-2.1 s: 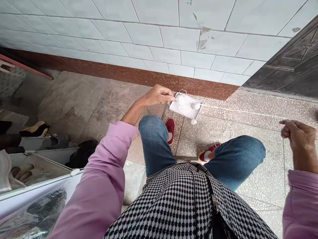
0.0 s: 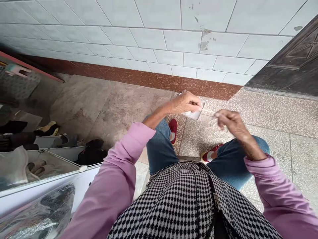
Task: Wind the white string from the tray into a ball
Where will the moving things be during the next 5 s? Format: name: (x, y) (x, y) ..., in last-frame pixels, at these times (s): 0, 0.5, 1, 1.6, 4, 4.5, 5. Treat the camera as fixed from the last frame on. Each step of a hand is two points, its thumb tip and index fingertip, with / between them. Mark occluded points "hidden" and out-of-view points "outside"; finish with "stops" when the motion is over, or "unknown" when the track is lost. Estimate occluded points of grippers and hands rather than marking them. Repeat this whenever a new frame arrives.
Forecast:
white string: (209, 113) (215, 122) (222, 118) (217, 111) (220, 115) (201, 110) (221, 117)
left hand: (200, 110)/(197, 113) (189, 111)/(187, 114) (174, 107)/(172, 110) (181, 108)/(179, 112) (165, 104)/(163, 106) (197, 108)/(195, 112) (169, 110)/(168, 111)
right hand: (215, 114)/(214, 119) (234, 118)/(236, 115) (274, 115)/(272, 122) (253, 111)/(254, 118) unknown

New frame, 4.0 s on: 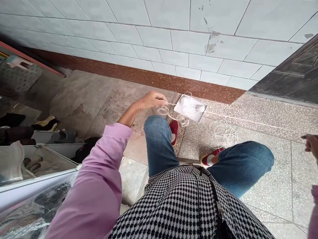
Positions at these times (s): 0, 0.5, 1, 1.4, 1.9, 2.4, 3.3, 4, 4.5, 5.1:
white string: (224, 119) (206, 113) (226, 121) (198, 117) (233, 102) (214, 101) (223, 128) (211, 93) (212, 106) (218, 105)
left hand: (168, 105)/(166, 107) (202, 111)/(199, 114) (173, 111)/(171, 113) (197, 117)/(194, 119) (195, 113)/(197, 111) (200, 106)/(203, 107) (178, 105)/(181, 101) (177, 89)/(179, 93) (156, 95)/(152, 96) (206, 101)/(204, 104)

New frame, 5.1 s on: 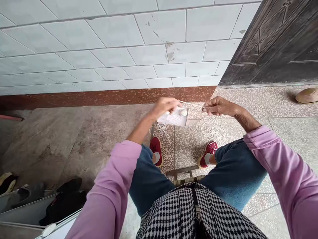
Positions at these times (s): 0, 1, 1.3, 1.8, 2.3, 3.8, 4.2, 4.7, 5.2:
white string: (193, 105) (210, 105) (196, 104) (191, 108) (207, 121) (189, 112) (197, 108) (182, 114) (199, 110)
left hand: (180, 104)/(180, 107) (173, 108)/(176, 100) (179, 115)/(180, 117) (137, 118)/(136, 120) unknown
right hand: (201, 112)/(206, 114) (201, 105)/(205, 109) (207, 98)/(215, 102) (223, 101)/(228, 104) (220, 106)/(227, 108) (191, 116)/(198, 118) (222, 103)/(223, 107) (186, 113)/(188, 115) (233, 104)/(232, 106)

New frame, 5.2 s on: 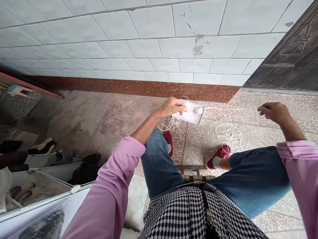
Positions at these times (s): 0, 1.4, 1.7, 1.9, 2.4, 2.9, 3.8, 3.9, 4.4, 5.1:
white string: (219, 109) (208, 110) (207, 110) (208, 109) (206, 108) (205, 110) (206, 111) (206, 111) (214, 113) (217, 108)
left hand: (186, 109)/(183, 113) (208, 112)/(207, 118) (208, 112)/(205, 117) (206, 112)/(203, 115) (201, 109)/(198, 112) (203, 109)/(200, 113) (203, 112)/(202, 115) (202, 112)/(201, 115) (198, 113)/(196, 115) (193, 113)/(191, 115)
right hand: (257, 108)/(256, 110) (211, 107)/(210, 115) (211, 107)/(211, 114) (210, 107)/(211, 115) (210, 108)/(211, 116) (206, 109)/(205, 110) (207, 112)/(206, 114) (211, 110)/(208, 111) (223, 112)/(222, 112) (237, 103)/(241, 109)

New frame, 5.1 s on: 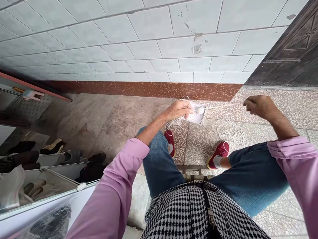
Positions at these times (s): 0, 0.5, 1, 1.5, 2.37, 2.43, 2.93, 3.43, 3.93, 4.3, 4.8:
white string: (218, 107) (203, 106) (213, 123) (209, 104) (205, 107) (206, 105) (224, 104) (206, 112) (210, 103) (220, 130) (203, 110)
left hand: (192, 112)/(190, 114) (198, 110)/(195, 112) (199, 112)/(195, 114) (197, 112)/(195, 114) (203, 110)/(200, 113) (201, 111)/(199, 114) (178, 119)/(177, 120) (191, 113)/(196, 110) (188, 110)/(187, 115) (184, 112)/(183, 116) (199, 115)/(196, 119)
right hand: (239, 101)/(243, 107) (208, 102)/(211, 108) (223, 106)/(223, 107) (218, 100)/(221, 107) (205, 106)/(212, 112) (212, 101)/(221, 109) (272, 96)/(272, 98) (210, 110)/(217, 115) (225, 101)/(228, 107) (254, 109)/(257, 112) (206, 109)/(210, 115)

